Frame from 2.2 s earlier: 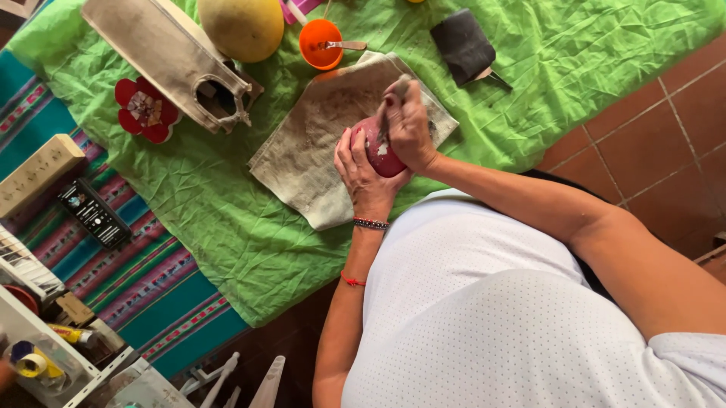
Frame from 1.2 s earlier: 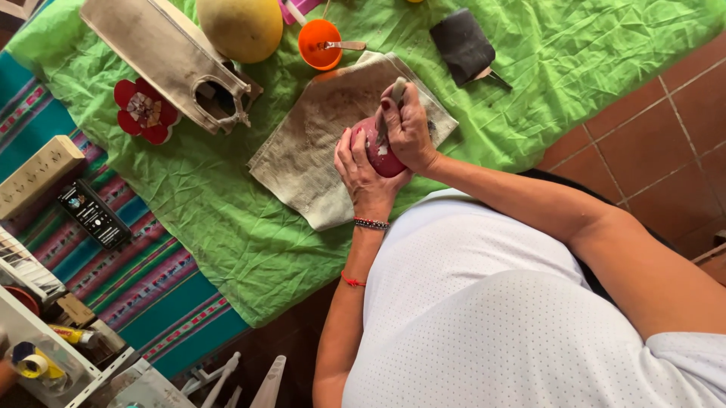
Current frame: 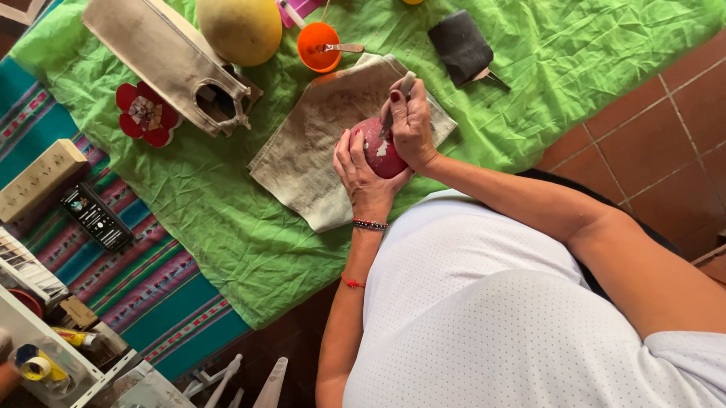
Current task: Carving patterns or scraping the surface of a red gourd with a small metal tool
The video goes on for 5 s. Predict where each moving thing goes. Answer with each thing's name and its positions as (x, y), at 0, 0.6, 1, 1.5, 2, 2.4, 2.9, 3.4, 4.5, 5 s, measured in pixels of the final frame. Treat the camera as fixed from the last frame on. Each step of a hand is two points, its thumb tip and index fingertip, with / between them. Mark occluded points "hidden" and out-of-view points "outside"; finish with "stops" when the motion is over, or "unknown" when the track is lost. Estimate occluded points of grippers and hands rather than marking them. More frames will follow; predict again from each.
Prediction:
small metal scraping knife: (397, 104) (395, 107) (387, 119) (395, 107) (386, 114) (388, 103) (390, 95) (390, 94) (388, 101) (384, 102)
left hand: (410, 165)/(362, 130) (410, 164)/(363, 130) (407, 168)/(361, 129) (409, 166)/(361, 130) (408, 166)/(362, 128) (410, 164)/(360, 128) (409, 179)/(348, 136) (404, 173)/(349, 134) stops
right hand: (394, 92)/(390, 93) (393, 97)/(389, 96) (379, 111)/(378, 108) (392, 92)/(390, 89) (377, 102)/(376, 100) (382, 92)/(379, 91) (385, 79)/(384, 82) (388, 80)/(380, 83) (382, 85)/(378, 88) (378, 88)/(374, 91)

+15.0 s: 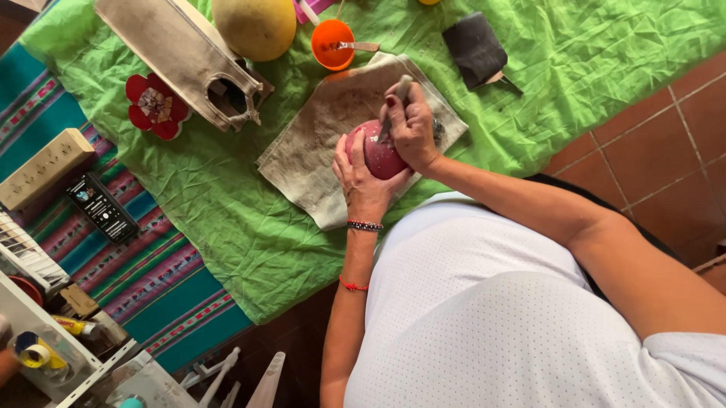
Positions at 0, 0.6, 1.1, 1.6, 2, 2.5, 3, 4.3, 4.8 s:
small metal scraping knife: (394, 109) (396, 108) (391, 113) (404, 107) (396, 114) (397, 115) (399, 112) stops
left hand: (412, 168)/(362, 129) (411, 168)/(361, 127) (410, 167)/(358, 127) (409, 164)/(354, 126) (409, 165)/(353, 125) (408, 164)/(352, 124) (407, 162)/(350, 126) (338, 162)/(316, 138) (407, 177)/(356, 133)
right hand: (388, 99)/(384, 97) (390, 97)/(386, 96) (384, 102)/(382, 101) (398, 93)/(405, 84) (392, 100)/(397, 90) (391, 104)/(397, 93) (397, 101)/(402, 91) (407, 99)/(407, 102) (399, 112)/(405, 109)

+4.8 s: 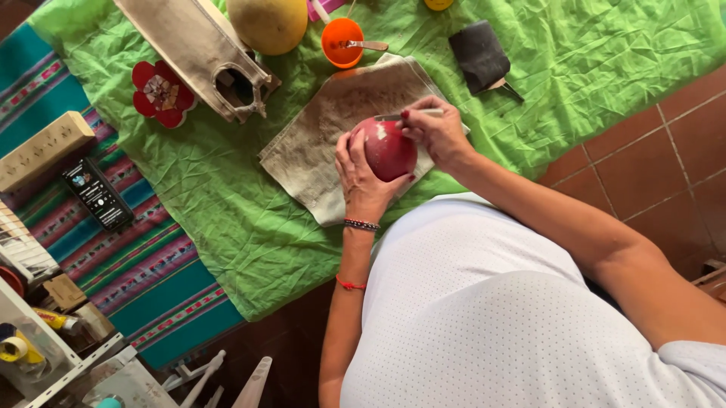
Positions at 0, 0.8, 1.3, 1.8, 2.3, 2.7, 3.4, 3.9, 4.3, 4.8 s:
small metal scraping knife: (410, 114) (414, 158) (414, 160) (412, 160) (409, 157) (432, 124) (427, 101) (415, 104) stops
left hand: (410, 176)/(362, 129) (418, 166)/(368, 129) (414, 165)/(370, 129) (412, 166)/(370, 131) (418, 167)/(369, 130) (420, 162)/(362, 127) (424, 173)/(366, 127) (425, 163)/(364, 125) stops
right hand: (404, 112)/(410, 110) (406, 162)/(406, 161) (400, 163)/(408, 162) (398, 165)/(406, 162) (395, 163)/(403, 159) (424, 122)/(434, 117) (435, 87)/(424, 94) (422, 86)/(416, 82) stops

